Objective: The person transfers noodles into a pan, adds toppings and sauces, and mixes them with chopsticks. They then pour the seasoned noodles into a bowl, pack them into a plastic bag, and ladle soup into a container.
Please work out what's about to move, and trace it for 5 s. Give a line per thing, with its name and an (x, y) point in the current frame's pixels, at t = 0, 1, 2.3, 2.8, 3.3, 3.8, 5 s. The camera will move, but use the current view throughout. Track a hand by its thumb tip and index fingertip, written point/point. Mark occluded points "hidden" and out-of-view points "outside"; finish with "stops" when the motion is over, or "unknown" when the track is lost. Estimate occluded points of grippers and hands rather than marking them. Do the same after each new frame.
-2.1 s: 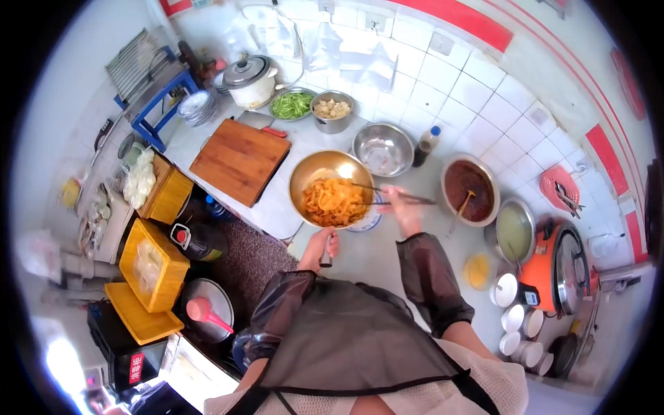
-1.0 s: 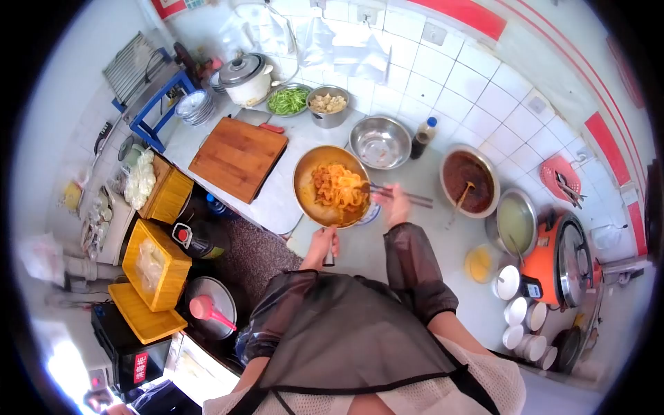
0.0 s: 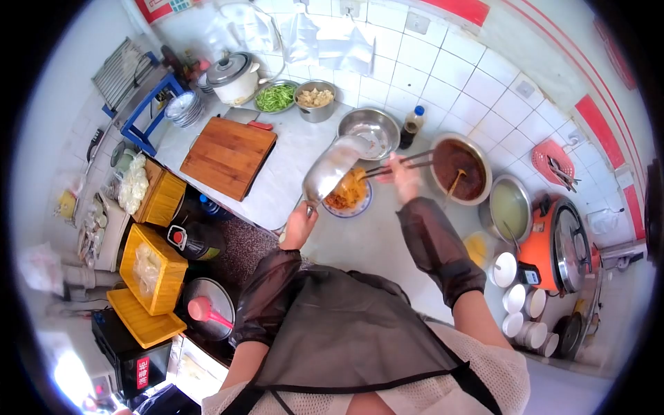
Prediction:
gold metal pan with handle: (332, 170) (316, 162) (353, 132) (369, 130) stops
pair of long dark chopsticks: (396, 166) (377, 197) (420, 191) (372, 146) stops
blue and white patterned bowl: (348, 194) (348, 194) (348, 194) (348, 194) (346, 199) (340, 222) (350, 217)
orange noodles with clear liner bag: (347, 191) (347, 191) (347, 191) (347, 191) (346, 200) (340, 222) (349, 217)
left hand: (315, 211)/(312, 206) (319, 206)/(315, 206) (345, 160)/(342, 169) (309, 182)/(312, 182) (337, 221)/(337, 209) (326, 243)/(327, 231) (333, 236)/(335, 232)
right hand: (393, 154)/(388, 161) (385, 190)/(379, 191) (432, 185)/(424, 183) (374, 138)/(372, 137) (384, 201)/(378, 200) (371, 196)/(368, 197) (368, 197)/(366, 197)

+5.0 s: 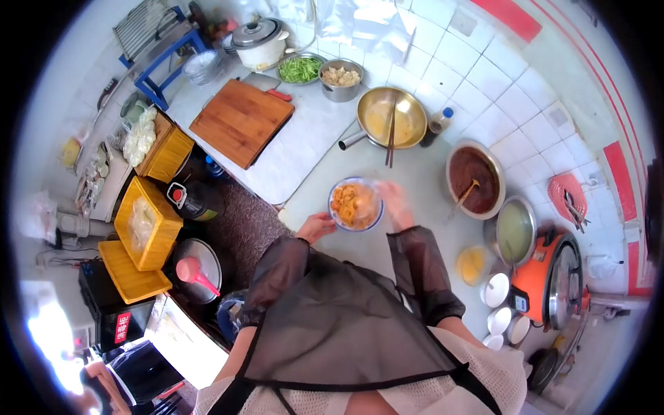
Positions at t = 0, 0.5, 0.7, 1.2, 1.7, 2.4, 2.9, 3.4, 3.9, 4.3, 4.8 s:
orange noodles with clear liner bag: (355, 204) (351, 212) (352, 209) (344, 202) (354, 203) (347, 209) (351, 206) (355, 212) (358, 205) (352, 207) (365, 222)
left hand: (334, 221)/(337, 217) (332, 199)/(336, 196) (317, 195)/(318, 194) (315, 226)/(310, 227) (347, 195)/(348, 187) (346, 195)/(346, 189) (348, 192)/(352, 187) (331, 199)/(335, 202) (346, 204)/(350, 207) (347, 213)/(346, 211) (327, 217)/(328, 217)
right hand: (379, 188)/(376, 188) (371, 217)/(368, 208) (373, 216)/(371, 206) (340, 205)/(351, 188) (371, 190)/(369, 184) (352, 192)/(352, 191) (355, 189)/(346, 180) (375, 195)/(371, 197) (351, 194)/(350, 195) (344, 197)/(343, 196) (360, 164)/(364, 165)

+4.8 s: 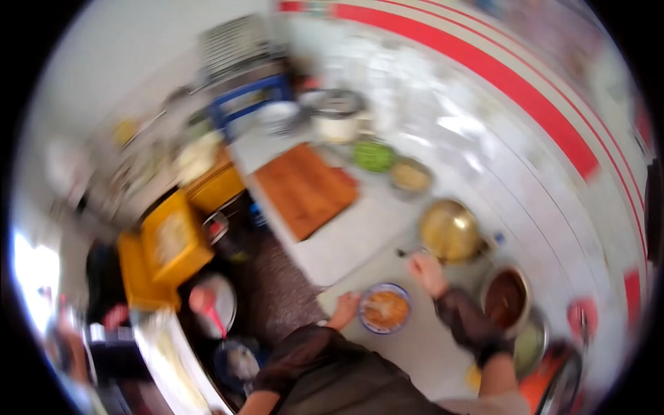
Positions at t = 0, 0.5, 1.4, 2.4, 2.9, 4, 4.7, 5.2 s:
orange noodles with clear liner bag: (384, 308) (384, 308) (384, 308) (384, 308) (384, 308) (384, 308) (402, 310) (370, 309)
clear plastic carrier bag: (456, 140) (452, 128) (452, 134) (450, 137) (413, 222) (378, 317) (359, 314) (362, 293)
left hand: (366, 299)/(365, 299) (365, 274)/(366, 270) (440, 149)/(441, 150) (435, 157)/(431, 159) (402, 228)/(405, 234) (367, 318)/(370, 315) (338, 303)/(340, 298) (345, 301)/(346, 301)
right hand: (413, 261)/(416, 262) (455, 149)/(452, 145) (460, 151)/(456, 147) (450, 157)/(455, 157) (452, 234)/(456, 231) (380, 318)/(385, 321) (397, 313)/(395, 306) (390, 299)/(387, 301)

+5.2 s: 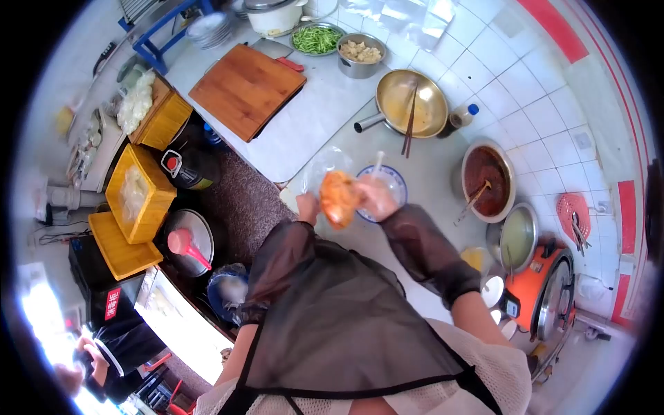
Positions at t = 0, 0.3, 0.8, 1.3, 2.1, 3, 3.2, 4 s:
orange noodles with clear liner bag: (338, 198) (321, 187) stops
clear plastic carrier bag: (419, 21) (419, 21) (417, 16) (367, 101) (413, 261) (468, 312) (461, 309) (459, 310)
white disposable soup bowl: (489, 322) (489, 322) (489, 322) (489, 322) (489, 322) (489, 322) (489, 322) (475, 321)
left hand: (312, 194)/(314, 194) (301, 202)/(302, 201) (316, 149)/(311, 143) (376, 85)/(380, 86) (426, 265)/(429, 250) (495, 335)/(493, 327) (481, 317)/(482, 313) (484, 315)/(484, 308)
right hand: (359, 183)/(355, 185) (337, 168)/(344, 166) (423, 18)/(420, 10) (407, 110)/(409, 100) (431, 300)/(422, 302) (481, 326)/(476, 325) (477, 329)/(474, 328) (477, 334)/(478, 328)

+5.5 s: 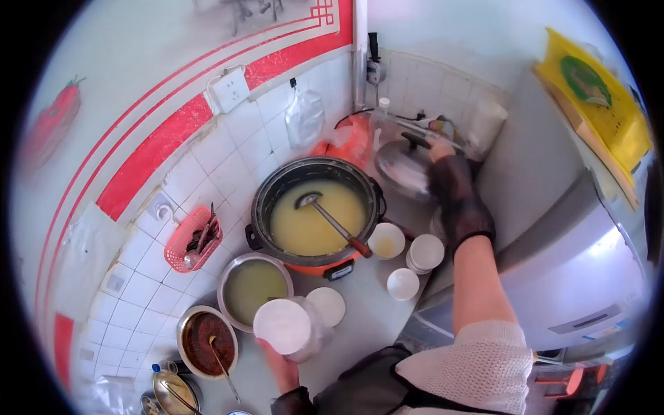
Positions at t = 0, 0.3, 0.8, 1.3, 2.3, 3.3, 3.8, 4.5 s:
clear plastic carrier bag: (301, 332) (308, 325) (314, 324) (309, 327) (332, 274) (319, 299) (328, 282) (317, 285)
white disposable soup bowl: (282, 326) (290, 320) (293, 324) (285, 328) (313, 267) (298, 295) (306, 275) (300, 280)
metal ladle with wooden handle: (332, 221) (332, 221) (327, 217) (354, 243) (367, 257) (352, 229) (365, 241) (358, 285)
left hand: (256, 342)/(266, 325) (263, 335)/(275, 318) (269, 338)/(280, 321) (284, 337)/(276, 322) (281, 264)/(303, 251) (270, 298)/(292, 281) (277, 274)/(300, 259) (270, 281)/(291, 262)
right hand: (428, 148)/(423, 137) (422, 160)/(419, 146) (341, 232)/(340, 221) (371, 257)/(362, 238) (398, 273)/(409, 281) (353, 236)/(354, 241) (390, 259)/(398, 266) (393, 334)/(379, 310)

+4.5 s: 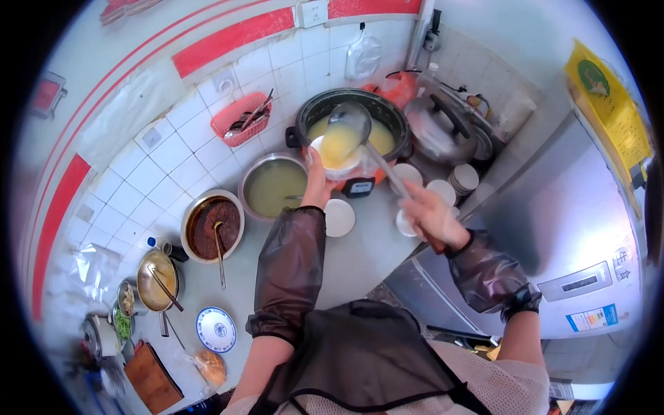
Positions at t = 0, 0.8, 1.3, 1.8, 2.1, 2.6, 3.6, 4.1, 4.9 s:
clear plastic carrier bag: (348, 164) (325, 250) (323, 284) (328, 287) stops
white disposable soup bowl: (335, 155) (310, 247) (319, 284) (328, 284) stops
metal ladle with wooden handle: (384, 168) (360, 142) stops
clear plastic bowl lid: (336, 218) (336, 218) (336, 218) (333, 216) (335, 213) (347, 224) (328, 275) (316, 285) (321, 285)
left hand: (311, 147)/(330, 144) (284, 254)/(301, 244) (298, 288)/(309, 282) (321, 230)/(332, 233) (334, 209)/(346, 211) (337, 213)/(335, 209) (281, 286)/(278, 284) (316, 280)/(319, 275) (313, 277)/(314, 276)
right hand: (407, 204)/(398, 185) (342, 238)/(335, 229) (327, 281)/(324, 272) (340, 222)/(341, 225) (339, 224)/(334, 218) (356, 240)/(354, 231) (344, 256)/(344, 250) (321, 281)/(318, 280) (319, 277)/(313, 276)

